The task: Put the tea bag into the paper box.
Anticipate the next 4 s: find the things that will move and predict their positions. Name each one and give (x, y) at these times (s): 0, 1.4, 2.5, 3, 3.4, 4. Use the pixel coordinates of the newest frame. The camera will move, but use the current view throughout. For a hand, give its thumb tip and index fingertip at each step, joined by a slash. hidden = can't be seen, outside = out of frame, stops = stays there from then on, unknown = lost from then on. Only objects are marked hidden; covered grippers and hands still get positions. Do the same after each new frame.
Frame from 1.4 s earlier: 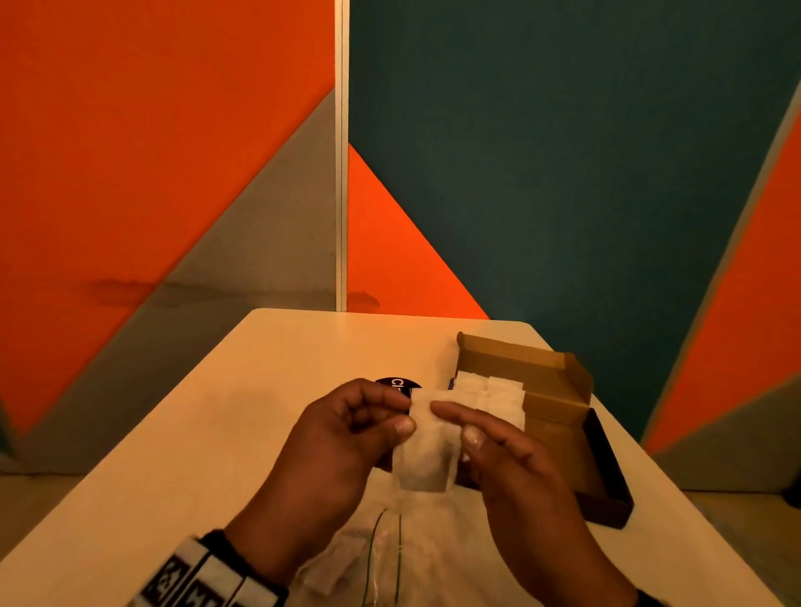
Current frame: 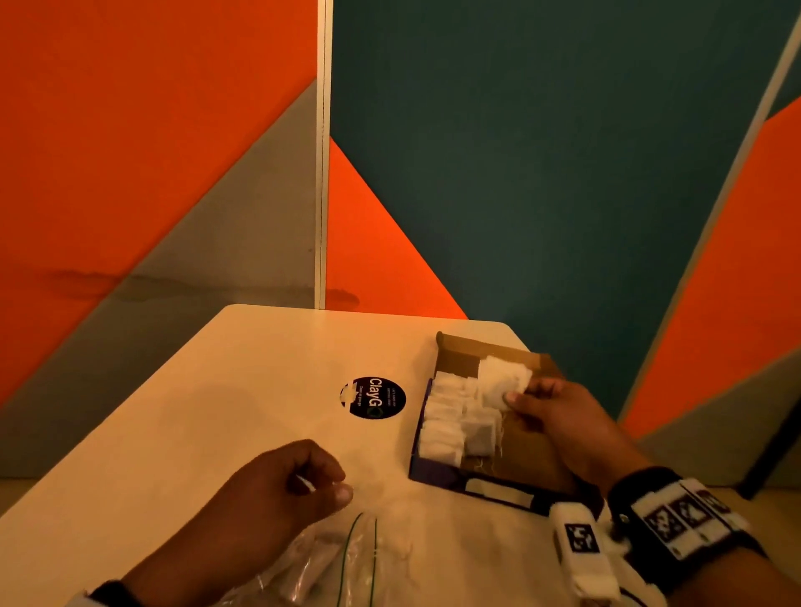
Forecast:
clear plastic zip bag: (328, 563) (346, 569) (295, 584) (286, 593) (298, 584) (305, 581)
white tea bag: (503, 382) (481, 441) stops
pair of white tea bags: hidden hidden hidden hidden (334, 557) (365, 561)
left hand: (354, 491)/(346, 477) outside/(363, 490) outside/(313, 525) outside/(310, 537) stops
right hand: (503, 399)/(502, 397) (480, 446)/(477, 410) (346, 565)/(332, 549) (345, 584)/(322, 558) (331, 568)/(328, 554) (365, 533)/(361, 534)

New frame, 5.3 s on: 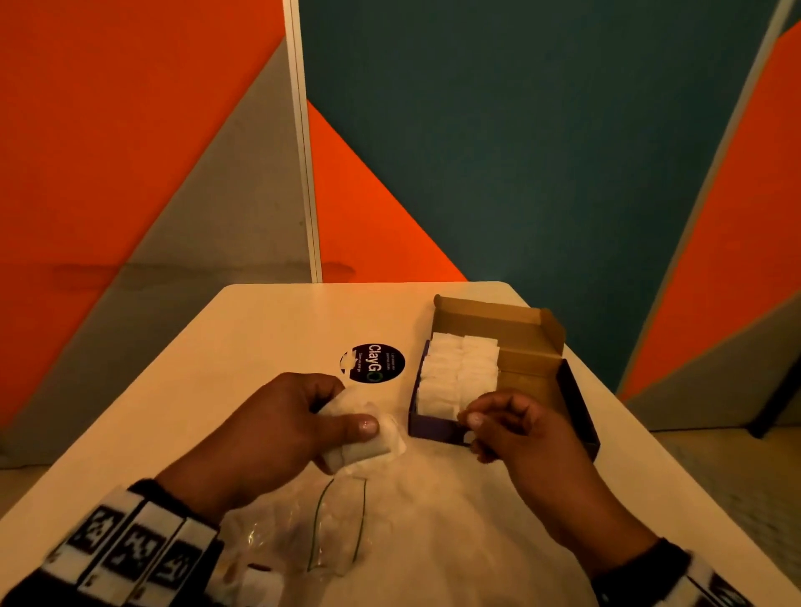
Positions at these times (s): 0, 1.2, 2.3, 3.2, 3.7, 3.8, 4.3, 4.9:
pair of white tea bags: (360, 428) (413, 482) (389, 453) (402, 419) (364, 430) (371, 440) (350, 440) (363, 472)
left hand: (381, 427)/(362, 431) (424, 442)/(411, 456) (389, 432)/(390, 428) (405, 403)/(409, 400) (375, 427)/(387, 368) (388, 443)/(403, 379) (354, 423)/(365, 422) (364, 460)/(371, 453)
right hand: (471, 411)/(465, 409) (419, 465)/(414, 464) (433, 417)/(419, 440) (415, 427)/(406, 408) (411, 413)/(393, 406) (385, 437)/(364, 427) (410, 472)/(406, 473) (384, 465)/(379, 463)

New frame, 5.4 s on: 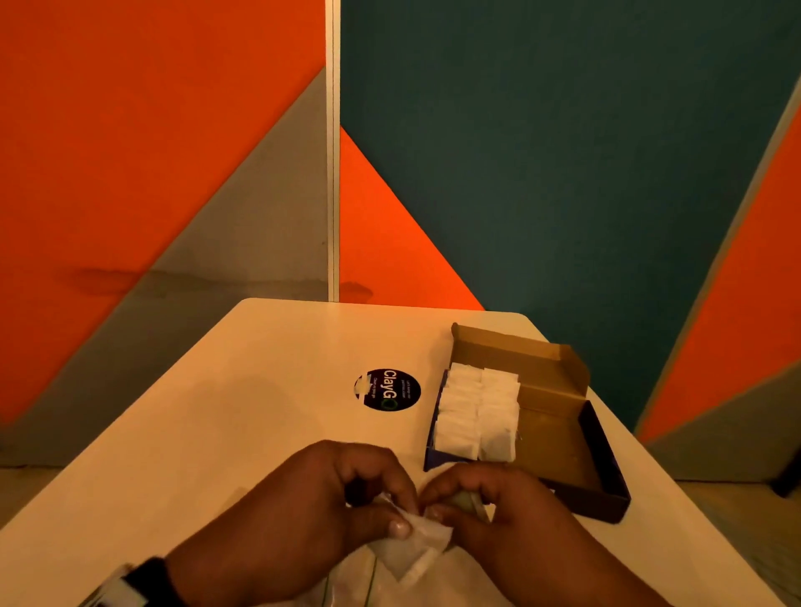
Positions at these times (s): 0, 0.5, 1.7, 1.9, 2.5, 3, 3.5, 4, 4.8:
clear plastic zip bag: (348, 582) (348, 582) (348, 582) (348, 582) (348, 582) (294, 594) (240, 600) (243, 588) (272, 576)
pair of white tea bags: (416, 536) (415, 474) (420, 480) (441, 466) (479, 454) (503, 447) stops
left hand: (415, 525)/(417, 515) (410, 476)/(403, 453) (407, 483)/(400, 447) (411, 492)/(406, 440) unknown
right hand: (420, 516)/(410, 513) (429, 493)/(413, 448) (398, 520)/(428, 448) (434, 481)/(452, 428) unknown

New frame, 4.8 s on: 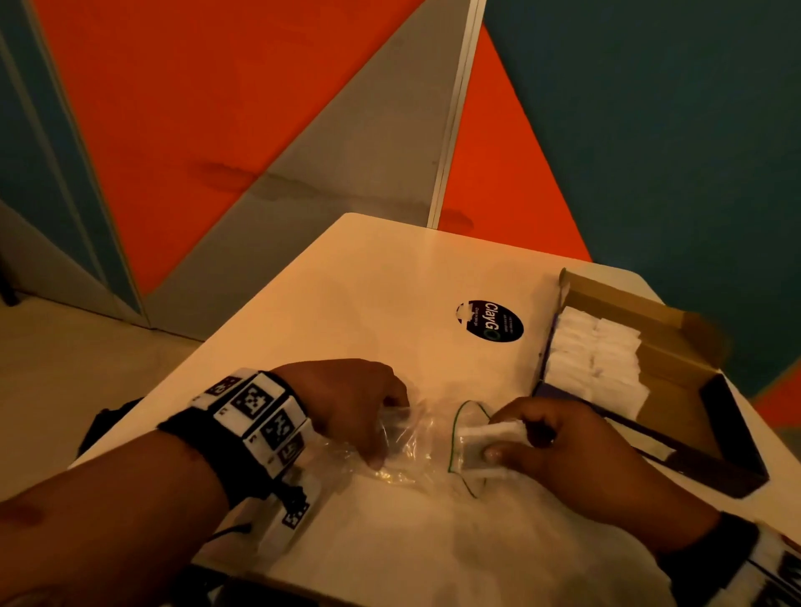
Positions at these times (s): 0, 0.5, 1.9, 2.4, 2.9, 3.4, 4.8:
clear plastic zip bag: (428, 447) (440, 449) (453, 460) stops
pair of white tea bags: (491, 448) (513, 439) (498, 404) (491, 394) (520, 408) (477, 342) (604, 377)
left hand: (385, 465)/(407, 418) (391, 479)/(421, 408) (494, 396)/(504, 392) (474, 379)/(487, 373) (535, 387)/(527, 383) (495, 322)/(504, 331) (585, 370)/(575, 362)
right hand: (482, 452)/(483, 438) (523, 442)/(523, 377) (536, 428)/(547, 417) (542, 391)/(533, 385) (546, 402)/(531, 398) (604, 416)/(594, 389) (631, 379)/(623, 339)

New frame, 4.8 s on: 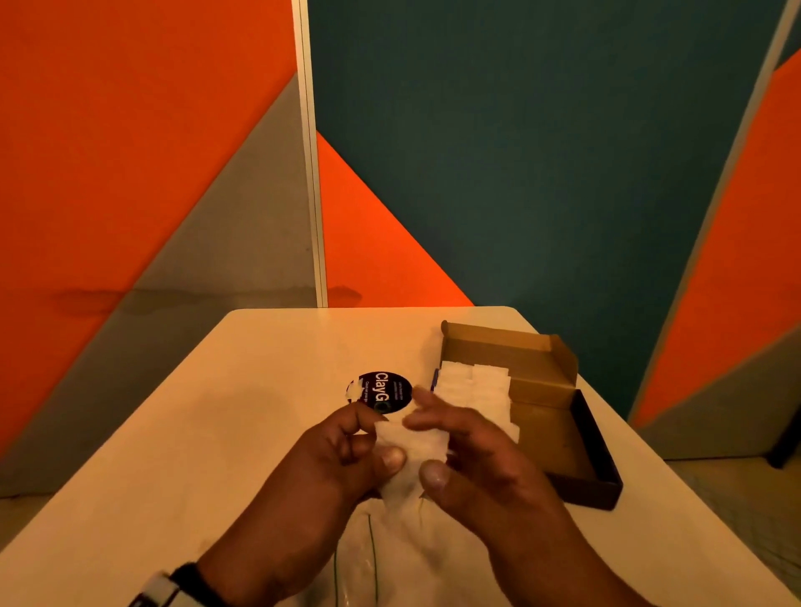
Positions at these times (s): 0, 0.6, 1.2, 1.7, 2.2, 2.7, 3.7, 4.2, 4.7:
pair of white tea bags: (411, 461) (379, 472) (422, 458) (419, 455) (419, 458) (401, 447) (494, 440) stops
left hand: (407, 452)/(400, 445) (369, 449)/(370, 447) (412, 451)/(402, 460) (396, 448)/(381, 459) (416, 451)/(395, 459) (388, 439)/(368, 407) (263, 581)/(275, 477) outside/(300, 502) outside/(271, 532)
right hand: (410, 468)/(405, 426) (445, 433)/(422, 429) (422, 442)/(401, 432) (449, 438)/(434, 398) (414, 454)/(430, 379) (400, 454)/(404, 446) (495, 449)/(498, 440) (501, 461)/(513, 429) (362, 601)/(338, 587)

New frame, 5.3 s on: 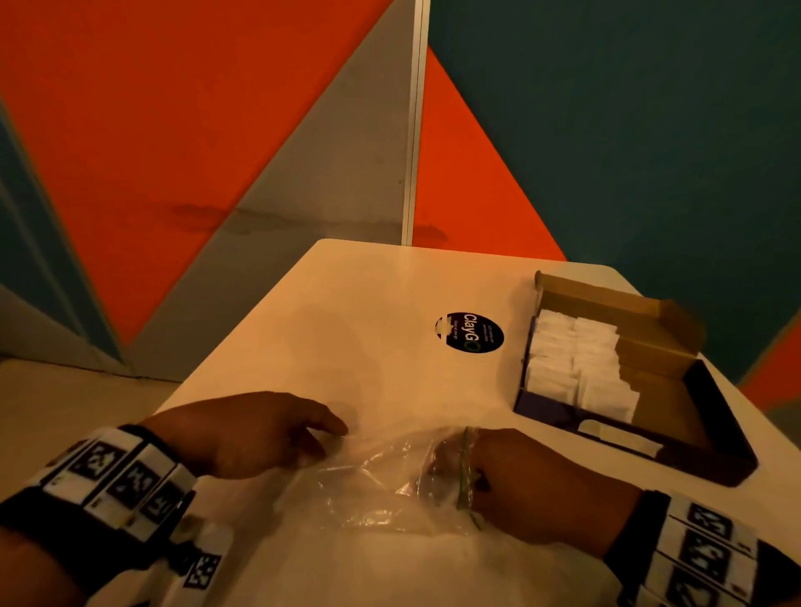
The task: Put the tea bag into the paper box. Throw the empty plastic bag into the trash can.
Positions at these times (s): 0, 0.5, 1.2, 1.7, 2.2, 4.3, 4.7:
clear plastic zip bag: (390, 482) (402, 481) (459, 460) (508, 442) (508, 442) (458, 452) (480, 410)
white tea bag: (444, 469) (464, 471) (543, 435) (512, 394) (536, 410) (580, 377) (580, 377)
left hand: (303, 466)/(349, 433) (331, 518)/(367, 429) (549, 445)/(567, 387) (497, 404)/(481, 401) (543, 398)/(540, 378) (426, 454)/(456, 397) (453, 455)/(487, 413)
right hand: (451, 485)/(429, 465) (468, 471)/(460, 469) (517, 424)/(522, 429) (562, 400)/(569, 397) (521, 429)/(510, 433) (516, 479)/(521, 444) (497, 454)/(493, 419)

